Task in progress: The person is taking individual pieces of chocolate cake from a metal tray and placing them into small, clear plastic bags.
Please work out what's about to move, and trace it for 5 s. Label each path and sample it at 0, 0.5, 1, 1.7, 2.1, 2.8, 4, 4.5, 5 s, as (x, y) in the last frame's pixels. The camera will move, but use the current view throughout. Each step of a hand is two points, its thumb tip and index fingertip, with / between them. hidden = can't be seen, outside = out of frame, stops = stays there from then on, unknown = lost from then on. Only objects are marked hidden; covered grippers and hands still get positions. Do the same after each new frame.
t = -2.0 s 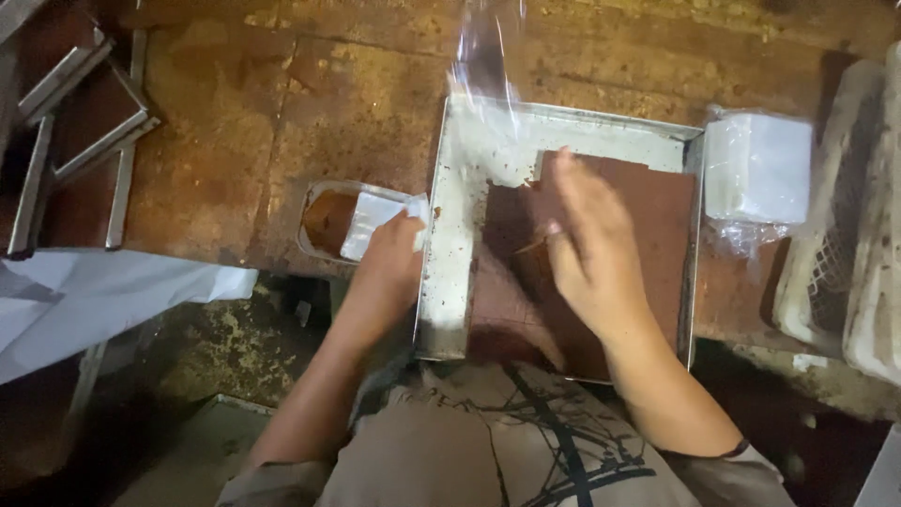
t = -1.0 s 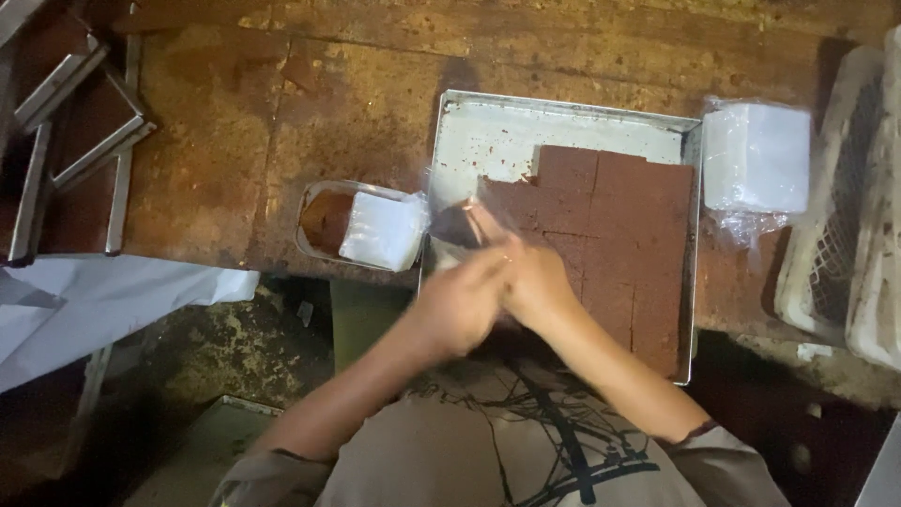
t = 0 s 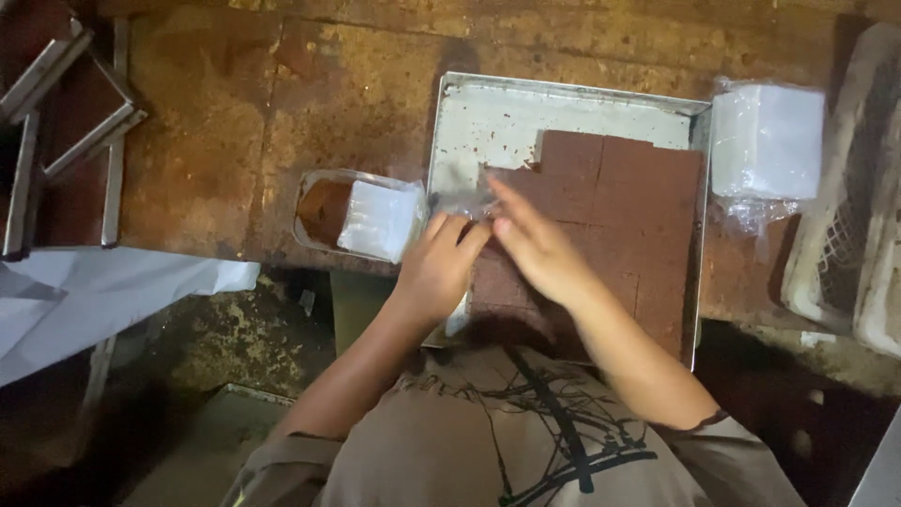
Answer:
chocolate cake piece: (522, 183) (526, 181) (492, 249) hidden hidden hidden hidden hidden hidden
chocolate cake piece: (499, 199) (499, 199) (499, 199) (499, 199) (511, 179) hidden hidden hidden hidden
chocolate cake piece: hidden hidden hidden (493, 242) (493, 242) (493, 242) hidden (486, 225) (467, 232)
small clear plastic bag: (462, 218) (468, 299) (466, 274) hidden hidden hidden hidden hidden hidden
small clear plastic bag: hidden hidden hidden (393, 213) (393, 212) (495, 90) hidden hidden hidden
small clear plastic bag: hidden hidden hidden hidden hidden (396, 212) (503, 261) hidden hidden
small clear plastic bag: hidden hidden hidden hidden hidden hidden hidden (392, 215) (455, 238)
left hand: (481, 246)/(484, 233) (485, 277)/(490, 264) (469, 266)/(501, 224) (413, 234)/(401, 234) (409, 244)/(426, 208) (407, 238)/(411, 223) (482, 270)/(494, 247) (402, 242)/(408, 232) (446, 251)/(465, 201)
right hand: (498, 218)/(487, 175) (521, 210)/(523, 185) (509, 273)/(483, 243) (537, 161)/(526, 144) (518, 188)/(503, 148) (558, 191)/(534, 124) (524, 264)/(511, 263) (472, 254)/(481, 207) (499, 271)/(462, 223)

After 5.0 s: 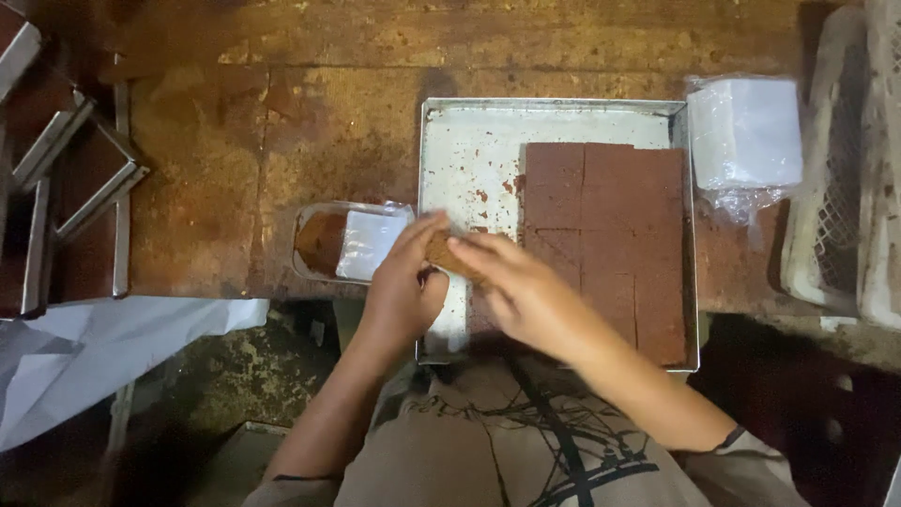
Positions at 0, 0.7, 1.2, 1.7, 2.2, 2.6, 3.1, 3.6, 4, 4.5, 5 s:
chocolate cake piece: (503, 289) (503, 289) (473, 265) (487, 224) (466, 257) (363, 55) hidden hidden hidden hidden hidden
chocolate cake piece: (484, 307) (484, 307) (470, 271) (462, 249) (462, 249) (462, 249) (448, 274) (429, 259) (473, 169) hidden hidden
chocolate cake piece: hidden (504, 328) (504, 328) (504, 328) (504, 328) (504, 328) (504, 328) (504, 328) (504, 328) (483, 320) (478, 250)
chocolate cake piece: hidden (485, 344) (485, 344) (485, 344) (485, 344) (485, 344) (485, 344) (485, 344) (485, 344) (480, 338) (475, 307)
small clear plastic bag: hidden (381, 241) (380, 239) (383, 240) (461, 295) (381, 87) hidden hidden hidden hidden hidden
small clear plastic bag: hidden hidden hidden hidden hidden (383, 243) (383, 240) (446, 270) (464, 169) hidden hidden
left hand: (434, 274)/(449, 224) (400, 269)/(392, 265) (401, 270)/(417, 250) (409, 289)/(423, 252) (450, 275)/(464, 225) (396, 276)/(397, 258) (400, 269)/(397, 252) (453, 288)/(471, 249) (393, 278)/(399, 253) (401, 262)/(397, 255) (390, 274)/(402, 236)
right hand: (486, 289)/(445, 247) (500, 249)/(504, 208) (497, 297)/(479, 264) (505, 249)/(505, 234) (478, 284)/(456, 250) (490, 239)/(492, 164) (463, 292)/(460, 271) (474, 286)/(464, 274) (519, 228)/(501, 175) (487, 350)/(483, 324) (479, 272)/(473, 253)

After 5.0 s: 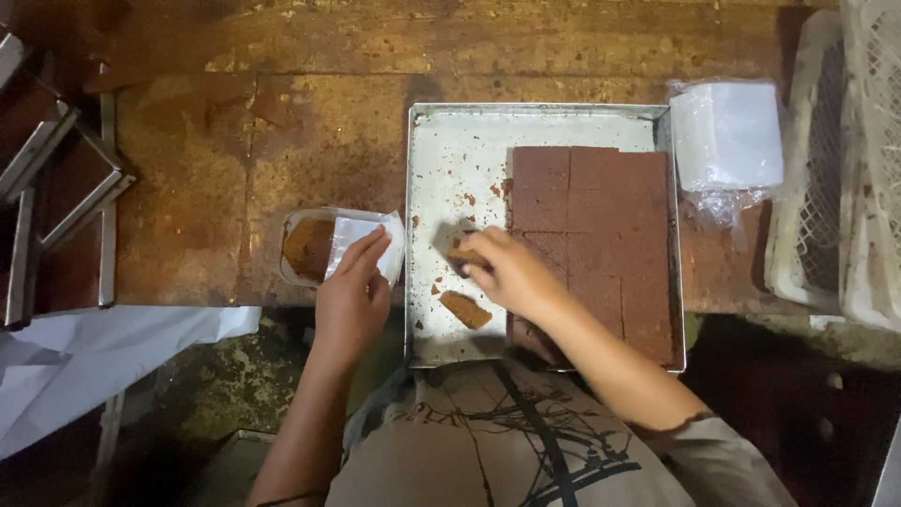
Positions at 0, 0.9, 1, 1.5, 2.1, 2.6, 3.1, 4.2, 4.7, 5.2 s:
chocolate cake piece: (466, 253) (465, 211) hidden hidden hidden hidden hidden hidden hidden hidden
chocolate cake piece: (466, 310) (466, 310) (466, 310) (468, 248) (446, 268) (453, 279) hidden hidden hidden hidden
chocolate cake piece: (541, 168) (541, 168) (541, 168) (541, 168) (541, 168) (541, 168) (541, 168) (543, 154) (483, 258) (482, 279)
small clear plastic bag: (366, 246) (455, 214) hidden hidden hidden hidden hidden hidden hidden hidden
small clear plastic bag: hidden (369, 241) (368, 245) (368, 246) (418, 261) (443, 264) hidden hidden hidden hidden
small clear plastic bag: hidden hidden hidden hidden hidden hidden hidden (374, 253) (456, 281) (468, 270)
left hand: (378, 279)/(389, 240) (385, 266)/(384, 244) (386, 286)/(387, 270) (391, 278)/(403, 251) (422, 282)/(430, 238) (426, 289)/(443, 240) (427, 302)/(445, 275) (398, 274)/(399, 264) (467, 308)/(482, 289) (462, 291)/(481, 250)
right hand: (467, 275)/(462, 256) (491, 238)/(474, 196) (518, 226)/(535, 161) (464, 267)/(471, 229) (470, 282)/(444, 262) (485, 297)/(450, 281) (525, 256)/(480, 232) (544, 176)/(552, 135) (495, 284)/(498, 255) (485, 309)/(469, 280)

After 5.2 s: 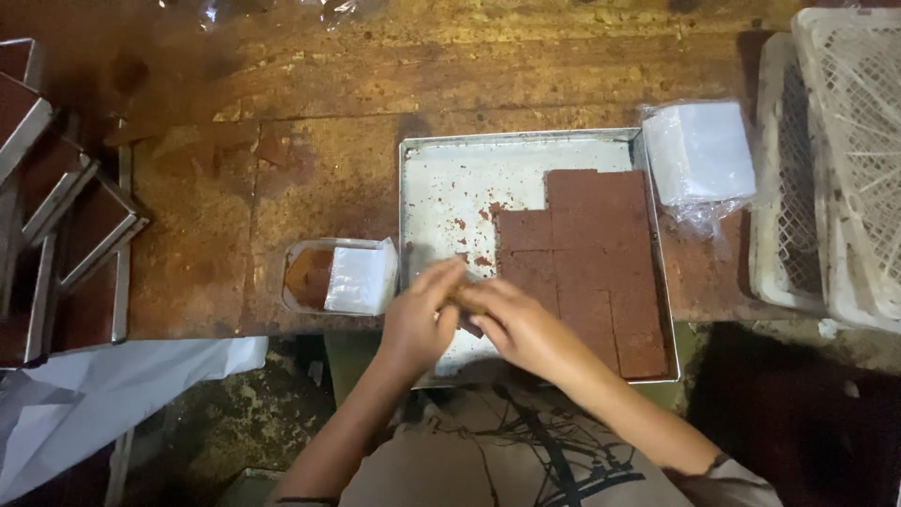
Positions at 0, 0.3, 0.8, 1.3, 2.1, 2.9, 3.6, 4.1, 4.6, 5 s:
chocolate cake piece: (472, 325) (466, 322) (457, 316) (449, 275) hidden hidden hidden hidden hidden hidden
chocolate cake piece: (527, 230) (527, 230) (527, 230) (527, 230) (525, 225) (526, 207) hidden hidden hidden hidden
chocolate cake piece: hidden hidden hidden hidden hidden (510, 261) (510, 261) (523, 278) (427, 270) (466, 213)
small clear plastic bag: hidden hidden (362, 272) (438, 284) hidden hidden hidden hidden hidden hidden
small clear plastic bag: hidden hidden hidden hidden (363, 271) (386, 263) (472, 296) hidden hidden hidden
small clear plastic bag: hidden hidden hidden hidden hidden hidden hidden (356, 273) (428, 270) (455, 222)
left hand: (450, 309)/(465, 269) (474, 357)/(509, 341) (374, 292)/(377, 282) (428, 298)/(440, 250) (375, 291)/(378, 281) (408, 289)/(426, 253) (441, 315)/(459, 289) (364, 291)/(367, 282) (439, 296)/(460, 271) (373, 298)/(380, 275)
right hand: (471, 324)/(455, 297) (502, 321)/(465, 276) (486, 310)/(462, 281) (467, 303)/(445, 269) (532, 237)/(533, 216) (534, 216)/(568, 192) (512, 319)/(500, 320) (521, 306)/(525, 265) (469, 312)/(444, 283) (507, 261)/(482, 213)

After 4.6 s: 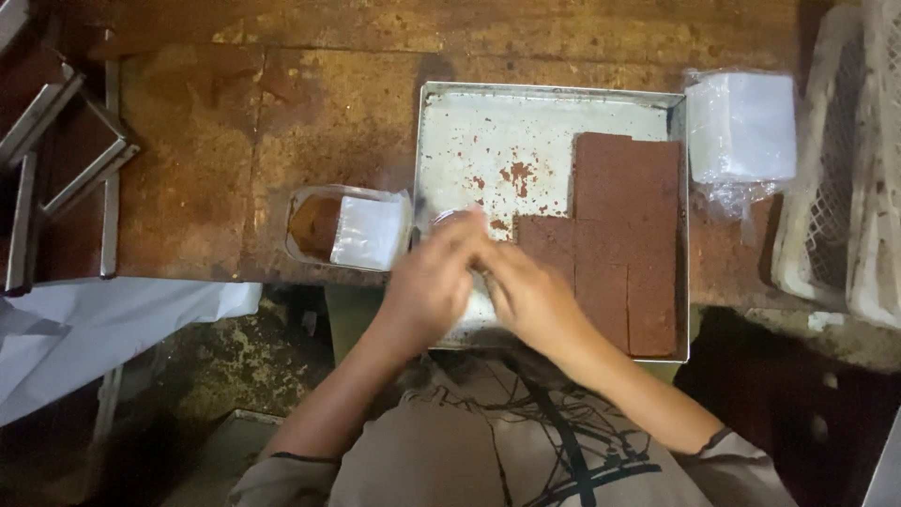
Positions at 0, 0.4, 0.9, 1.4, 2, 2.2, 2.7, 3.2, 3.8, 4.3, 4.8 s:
chocolate cake piece: (453, 228) (516, 168) hidden hidden hidden hidden hidden hidden hidden hidden hidden
chocolate cake piece: hidden hidden (535, 255) (463, 244) hidden hidden hidden hidden hidden hidden hidden
chocolate cake piece: hidden hidden hidden (530, 220) (530, 220) (517, 220) (442, 233) (444, 91) hidden hidden hidden
chocolate cake piece: hidden hidden hidden hidden (545, 277) (545, 277) (545, 277) (545, 277) (544, 275) (561, 199) (480, 250)
chocolate cake piece: hidden hidden hidden hidden (528, 291) (528, 291) (528, 291) (528, 291) (528, 291) (537, 215) (463, 217)
small clear plastic bag: (453, 228) (499, 178) hidden hidden hidden hidden hidden hidden hidden hidden hidden
small clear plastic bag: hidden (374, 218) (373, 224) (456, 247) hidden hidden hidden hidden hidden hidden hidden
small clear plastic bag: hidden hidden hidden hidden (373, 225) (373, 225) (433, 244) (460, 125) hidden hidden hidden
small clear plastic bag: hidden hidden hidden hidden hidden hidden hidden (373, 222) (372, 219) (395, 221) (480, 257)
left hand: (464, 258)/(489, 233) (387, 253)/(396, 229) (394, 236)/(384, 227) (447, 261)/(465, 211) (406, 249)/(394, 249) (383, 234)/(374, 238) (424, 251)/(437, 199) (392, 246)/(384, 225) (401, 239)/(398, 232) (424, 261)/(440, 221) (474, 265)/(508, 229)
right hand: (491, 277)/(468, 244) (550, 227)/(534, 170) (550, 272)/(551, 258) (486, 269)/(454, 235) (530, 235)/(547, 162) (518, 252)/(529, 195) (472, 267)/(446, 237) (567, 237)/(556, 170) (545, 299)/(548, 276) (548, 215)/(572, 185) (489, 282)/(483, 265)

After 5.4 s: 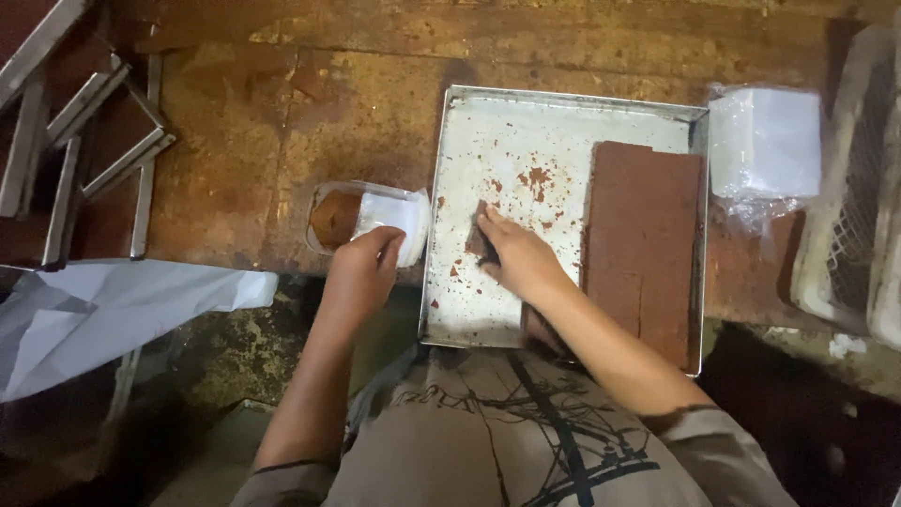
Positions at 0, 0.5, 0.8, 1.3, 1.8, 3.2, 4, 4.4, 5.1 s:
chocolate cake piece: (480, 235) (470, 223) (533, 218) hidden hidden hidden hidden hidden hidden
chocolate cake piece: (546, 331) (546, 331) (546, 331) (548, 320) (510, 248) hidden hidden hidden hidden
chocolate cake piece: (539, 339) (539, 339) (539, 339) (534, 334) (529, 318) (536, 254) (515, 269) (568, 213) hidden
small clear plastic bag: (390, 225) (460, 209) (530, 214) hidden hidden hidden hidden hidden hidden
small clear plastic bag: hidden hidden hidden (389, 219) (426, 224) hidden hidden hidden hidden
small clear plastic bag: hidden hidden hidden hidden hidden (443, 240) (504, 274) (560, 214) hidden
left hand: (401, 242)/(400, 240) (490, 263)/(505, 252) (451, 255)/(459, 248) (397, 239)/(397, 229) (433, 258)/(451, 230) (436, 265)/(467, 236) (496, 284)/(525, 250) (427, 239)/(440, 212) (396, 233)/(402, 223)
right hand: (489, 274)/(481, 220) (489, 267)/(488, 197) (576, 223)/(551, 172) (554, 344)/(561, 318) (527, 267)/(525, 255) (546, 266)/(545, 222) (520, 279)/(515, 260) (597, 254)/(554, 193) (607, 139)/(633, 142)

